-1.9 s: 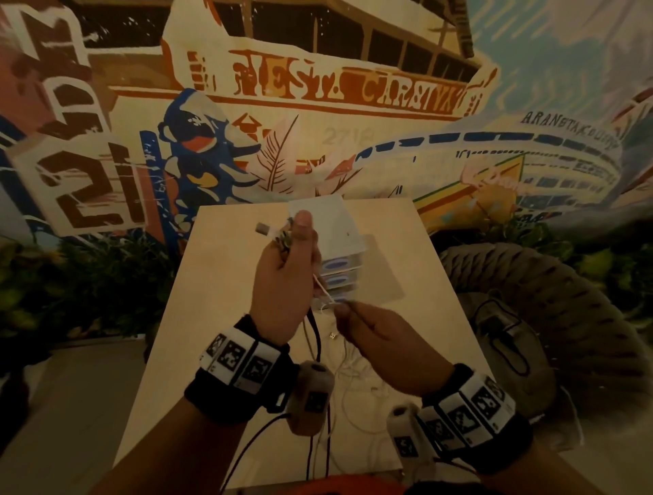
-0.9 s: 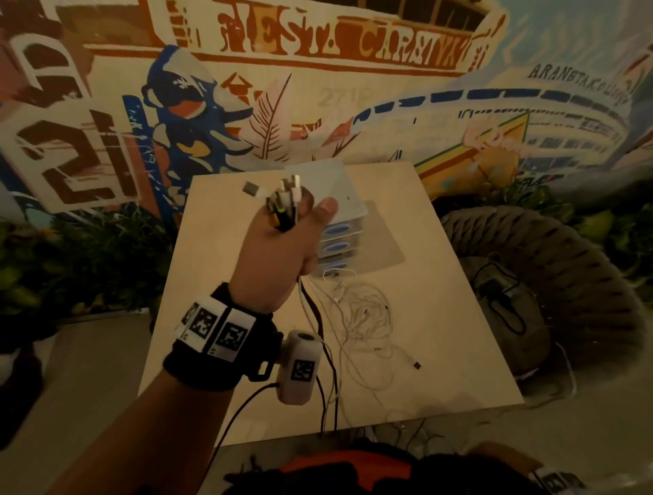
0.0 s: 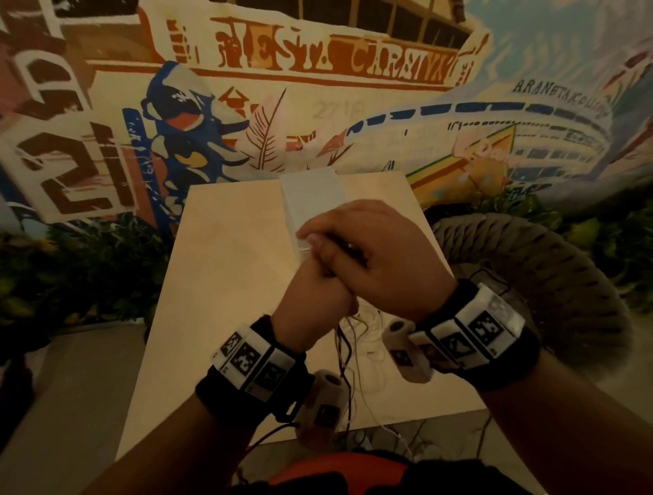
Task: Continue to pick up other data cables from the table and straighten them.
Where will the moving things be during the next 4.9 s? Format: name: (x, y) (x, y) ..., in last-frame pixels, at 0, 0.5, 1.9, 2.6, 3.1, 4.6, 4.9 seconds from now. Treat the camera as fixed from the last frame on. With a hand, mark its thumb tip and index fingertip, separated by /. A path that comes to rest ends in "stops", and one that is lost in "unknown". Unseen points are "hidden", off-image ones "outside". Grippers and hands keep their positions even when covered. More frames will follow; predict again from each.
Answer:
bundle of black and white data cables: (345, 342) (346, 315) (319, 325) (319, 359) (320, 360) (320, 321) (309, 325)
white USB data cable: (361, 334) (361, 334) (361, 334) (361, 334) (416, 296) (371, 260) (362, 265)
left hand: (354, 281)/(367, 273) (364, 215)/(371, 254) (276, 213)/(290, 230) (312, 262)/(312, 287) (322, 277)/(325, 299) (307, 240)/(311, 267) (287, 240)/(291, 267)
right hand: (317, 235)/(303, 228) (332, 257)/(334, 198) (394, 400)/(400, 428) (406, 368)/(413, 359) (410, 349)/(416, 348) (369, 351)/(371, 329) (369, 342)/(378, 336)

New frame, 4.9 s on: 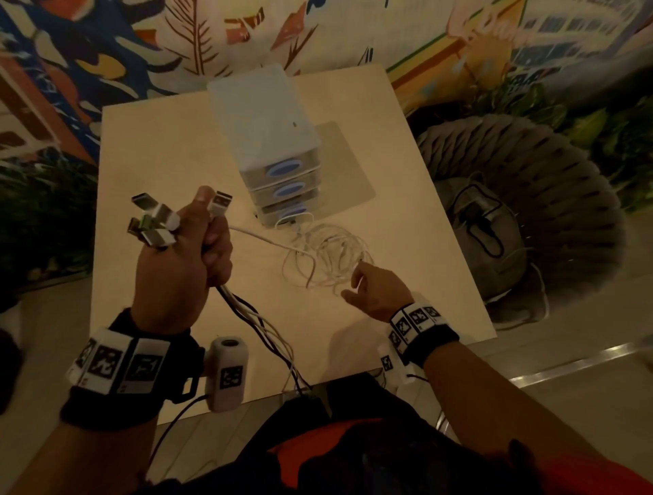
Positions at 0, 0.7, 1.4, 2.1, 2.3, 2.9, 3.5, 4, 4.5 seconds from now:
bundle of black and white data cables: (248, 314) (233, 310) (232, 297) (276, 330) (281, 352) (275, 362) (269, 299) (282, 307) (285, 320)
white USB data cable: (296, 250) (315, 161) (303, 257) (304, 345) (304, 382) hidden hidden hidden hidden
left hand: (201, 197)/(208, 241) (161, 174)/(192, 227) (178, 166)/(213, 209) (306, 237)/(292, 256) (332, 280)/(319, 301) (294, 294)/(285, 310) (206, 179)/(183, 228) (192, 168)/(172, 219) (211, 195)/(183, 237)
right hand: (342, 293)/(353, 285) (345, 194)/(327, 225) (383, 311)/(397, 335) (362, 322)/(359, 264) (278, 271)/(265, 179) (218, 274)/(190, 210) (295, 325)/(329, 338) (374, 372)/(400, 391) (377, 375)/(396, 398)

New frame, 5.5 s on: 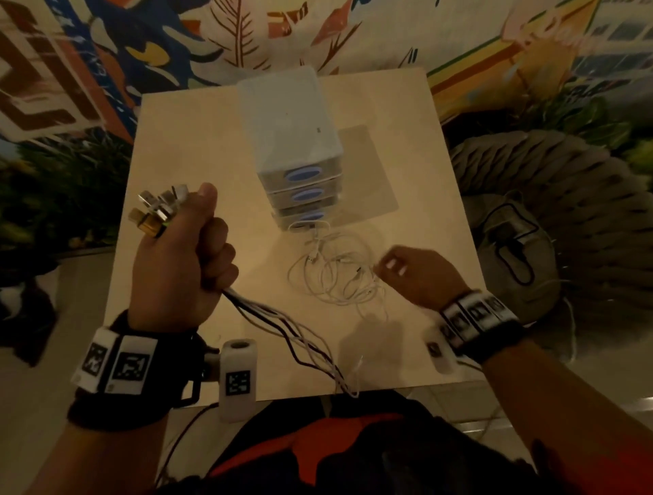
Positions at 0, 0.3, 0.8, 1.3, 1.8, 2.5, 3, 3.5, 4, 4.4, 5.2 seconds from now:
bundle of black and white data cables: (267, 318) (259, 324) (270, 317) (274, 318) (256, 323) (246, 319) (237, 306) (254, 313) (271, 319) (289, 322) (257, 290)
thin white data cable: (329, 263) (314, 250) (302, 238) (306, 260) (310, 226) (314, 224) (316, 201) (335, 181) (339, 190) (336, 165) (314, 206)
left hand: (210, 194)/(190, 231) (226, 219)/(211, 243) (277, 231)/(277, 252) (282, 233)/(283, 256) (264, 236)/(259, 261) (241, 228)/(238, 250) (222, 213)/(221, 235) (258, 224)/(259, 236) (283, 238)/(279, 232) (332, 248)/(326, 225) (254, 180)/(273, 188)
right hand: (373, 269)/(383, 269) (317, 229)/(327, 220) (323, 227)/(324, 245) (319, 280)/(317, 269) (329, 237)/(328, 242) (339, 237)/(344, 228) (360, 223)/(351, 233) (367, 204)/(355, 213) (360, 207)/(350, 213) (342, 184)/(339, 196) (348, 226)/(343, 249)

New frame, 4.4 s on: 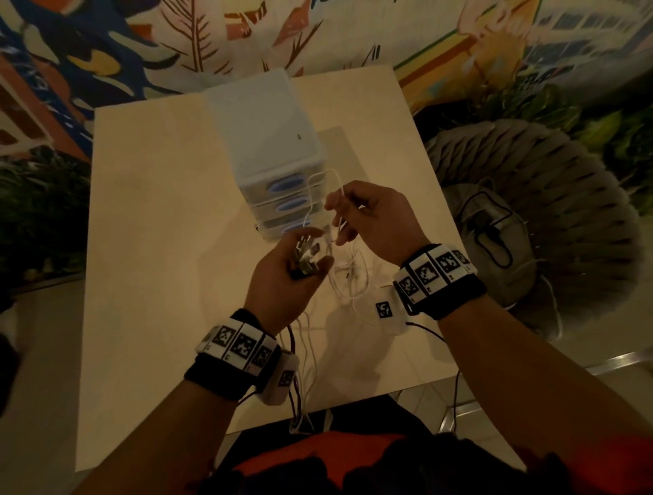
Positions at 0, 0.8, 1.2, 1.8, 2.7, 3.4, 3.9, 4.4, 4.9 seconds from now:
bundle of black and white data cables: (294, 342) (263, 318) (246, 318) (232, 310) (195, 327) (239, 319) (244, 356) (232, 349) (278, 318)
thin white data cable: (329, 176) (312, 220) (325, 208) (303, 233) (236, 169) (343, 190) (376, 253) (387, 273) (338, 324)
left hand: (329, 259)/(321, 236) (246, 200)/(268, 208) (213, 188)/(240, 197) (191, 181)/(217, 197) (162, 211)/(188, 237) (233, 194)/(263, 221) (273, 269)/(283, 295) (254, 252)/(263, 242) (275, 205)/(302, 201)
right hand: (334, 193)/(331, 205) (342, 234)/(339, 258) (382, 227)/(380, 244) (391, 264)/(383, 277) (319, 189)/(313, 211) (447, 181)/(435, 199) (446, 205)/(441, 196) (433, 149)/(416, 158) (290, 226)/(285, 236)

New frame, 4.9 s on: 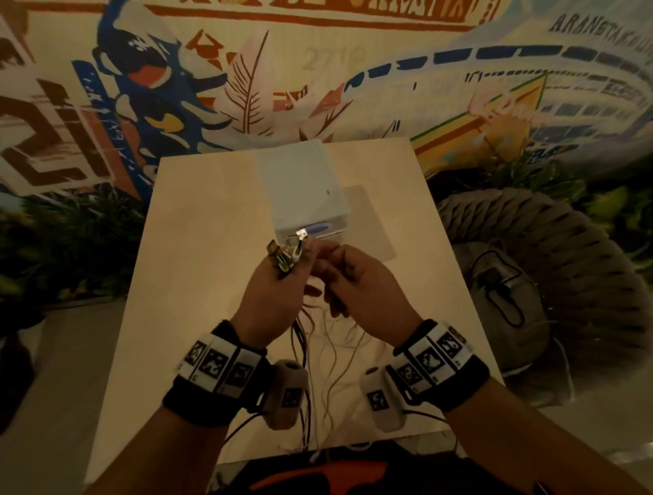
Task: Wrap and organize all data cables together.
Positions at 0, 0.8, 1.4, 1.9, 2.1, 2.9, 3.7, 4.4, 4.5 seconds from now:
bundle of black and white data cables: (302, 337) (255, 334) (267, 372) (282, 348) (285, 351) (261, 390) (272, 371) (291, 332) (280, 317)
thin white data cable: (352, 347) (367, 336) hidden hidden hidden hidden hidden hidden hidden
coiled white data cable: (340, 320) (340, 320) (340, 320) (340, 320) (340, 320) (337, 307) (315, 312) (320, 275) (322, 268)
left hand: (310, 244)/(330, 243) (198, 203)/(218, 233) (260, 246)/(267, 276) (283, 274)/(290, 260) (253, 262)/(274, 259) (246, 296)/(260, 299) (264, 279)/(280, 272) (273, 223)/(293, 247) (253, 206)/(277, 234)
right hand: (319, 262)/(315, 269) (463, 362)/(480, 387) (404, 450)/(401, 422) (281, 358)/(294, 381) (310, 378)/(338, 391) (302, 338)/(307, 332) (308, 285)/(311, 286) (325, 278)/(333, 299) (341, 271)/(348, 293)

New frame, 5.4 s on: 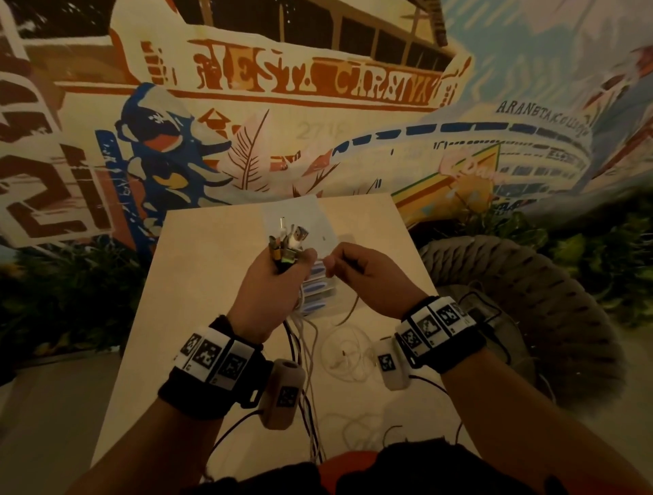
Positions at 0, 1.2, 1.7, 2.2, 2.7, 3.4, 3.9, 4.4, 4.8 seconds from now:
bundle of black and white data cables: (296, 342) (294, 339) (294, 335) (272, 325) (277, 329) (265, 335) (267, 332) (279, 350) (286, 346)
coiled white data cable: (347, 311) (344, 237) (339, 239) (369, 260) (349, 182) (352, 213) (318, 335) (331, 329) (362, 365)
left hand: (310, 247)/(309, 262) (302, 256)/(304, 255) (292, 249)/(293, 261) (252, 237)/(242, 260) (260, 242)/(257, 254) (245, 243)/(239, 258) (281, 249)/(250, 267) (304, 256)/(303, 265) (283, 241)/(283, 257)
right hand: (329, 258)/(333, 274) (334, 255)/(331, 255) (356, 266)/(373, 263) (370, 291)/(366, 299) (364, 229)/(358, 237) (380, 238)/(379, 261) unknown

